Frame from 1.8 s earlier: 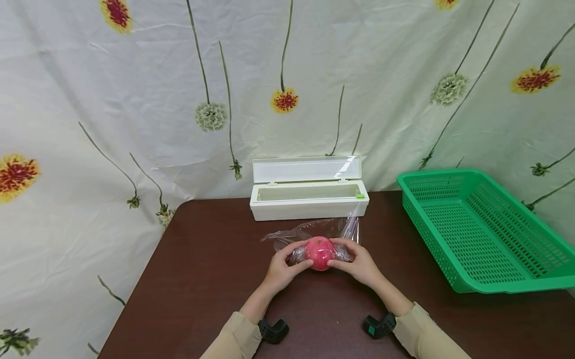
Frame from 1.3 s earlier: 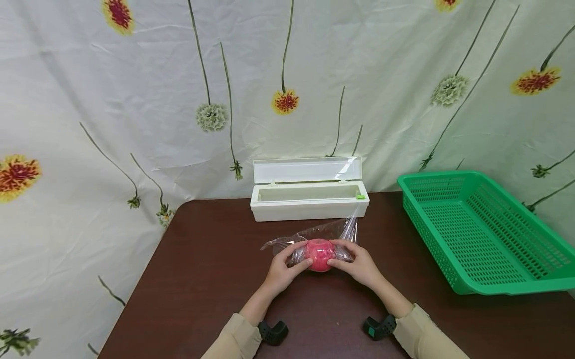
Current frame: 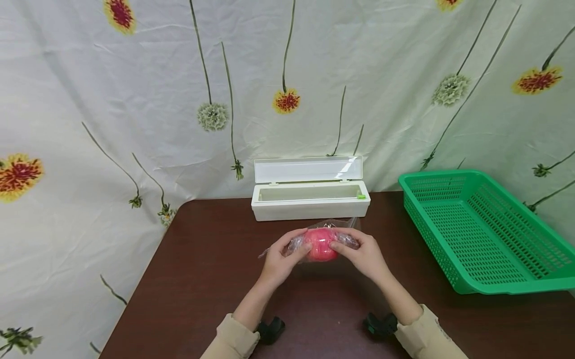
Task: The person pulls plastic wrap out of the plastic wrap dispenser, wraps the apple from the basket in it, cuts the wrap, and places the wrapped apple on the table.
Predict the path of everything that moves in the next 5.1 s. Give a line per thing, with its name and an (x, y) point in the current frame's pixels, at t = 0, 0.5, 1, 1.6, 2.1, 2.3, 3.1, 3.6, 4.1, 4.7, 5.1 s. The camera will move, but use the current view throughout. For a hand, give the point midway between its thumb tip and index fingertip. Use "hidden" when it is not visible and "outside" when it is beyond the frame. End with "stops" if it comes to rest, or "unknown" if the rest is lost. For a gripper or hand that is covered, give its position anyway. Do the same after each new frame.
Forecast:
red apple: (321, 244) (312, 234) (316, 224) (324, 221) (327, 221) (327, 223) (330, 226) (331, 227) (331, 229) (328, 229) (326, 229)
clear plastic wrap sheet: (321, 240) (313, 234) (317, 224) (324, 222) (322, 225) (321, 227) (320, 231) (318, 232) (317, 234) stops
left hand: (298, 238) (289, 226) (289, 216) (297, 212) (285, 215) (283, 218) (272, 218) (264, 214) (261, 212) (250, 206) (256, 205)
right hand: (321, 237) (315, 228) (318, 217) (319, 219) (321, 221) (321, 222) (323, 225) (325, 225) (325, 227) (322, 227) (319, 227)

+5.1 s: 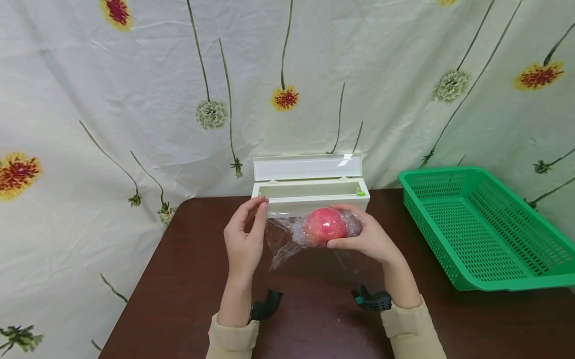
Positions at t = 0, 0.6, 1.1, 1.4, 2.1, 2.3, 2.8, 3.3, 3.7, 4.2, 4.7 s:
red apple: (325, 226) (323, 226) (322, 226) (321, 227) (317, 228) (315, 228) (313, 229) (309, 230) (303, 230) stops
left hand: (255, 202) (305, 214) (307, 213) (304, 212) (294, 212) (292, 211) (289, 213) (285, 215) (278, 212) stops
right hand: (319, 224) (313, 226) (310, 227) (309, 227) (307, 228) (306, 227) (303, 229) (304, 229) (318, 223) (324, 221) (327, 219)

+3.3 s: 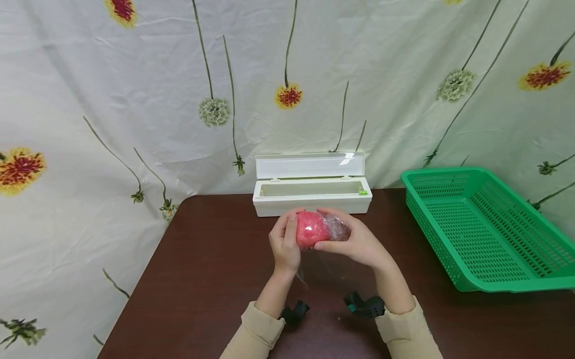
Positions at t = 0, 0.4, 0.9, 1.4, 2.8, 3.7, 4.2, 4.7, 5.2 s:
left hand: (287, 213) (281, 210) (282, 210) (283, 211) (280, 211) (283, 211) (294, 216) (300, 218) (302, 219)
right hand: (306, 228) (320, 222) (326, 219) (329, 218) (351, 208) (354, 200) (331, 206) (308, 212) (305, 211)

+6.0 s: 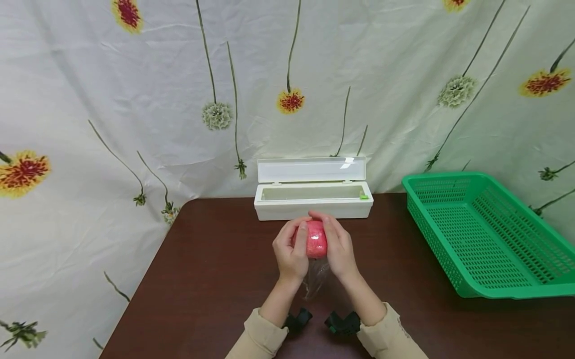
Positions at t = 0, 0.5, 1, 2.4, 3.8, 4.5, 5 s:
clear plastic wrap sheet: (315, 248) (313, 249) (312, 248) (314, 245) (320, 230) (322, 228) (324, 235)
left hand: (296, 221) (293, 222) (291, 220) (290, 216) (306, 225) (310, 227) (318, 231)
right hand: (305, 216) (303, 216) (303, 217) (301, 232) (309, 230) (323, 209) (317, 215)

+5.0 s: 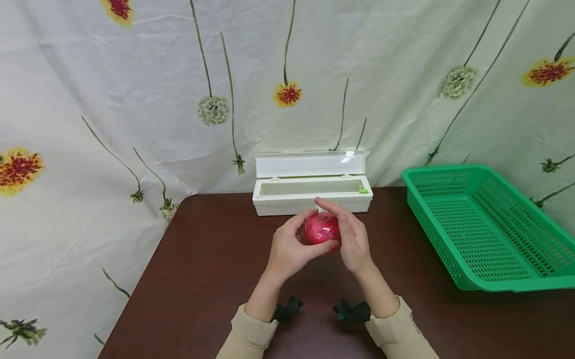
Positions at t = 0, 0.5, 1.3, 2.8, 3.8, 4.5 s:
left hand: (316, 226) (319, 230) (316, 228) (310, 217) stops

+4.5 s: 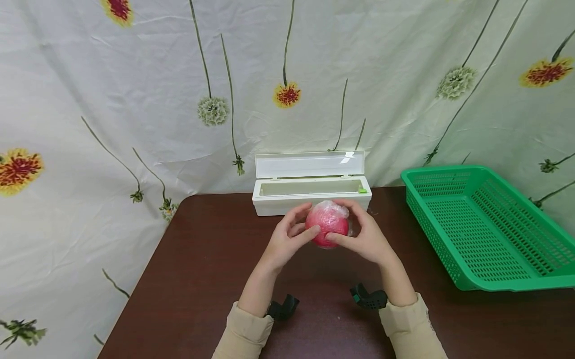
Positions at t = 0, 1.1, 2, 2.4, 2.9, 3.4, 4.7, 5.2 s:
red apple: (328, 224) (320, 226) (318, 222) (322, 224) (329, 234) (331, 236) (331, 230) (332, 230)
clear plastic wrap sheet: (330, 221) (323, 224) (323, 219) (325, 221) (332, 235) stops
left hand: (305, 217) (305, 218) (309, 223) (313, 226) (322, 238) (322, 241) (318, 234) (321, 233)
right hand: (319, 218) (310, 227) (327, 213) (327, 208) (324, 208) (322, 207) (325, 203) (330, 201)

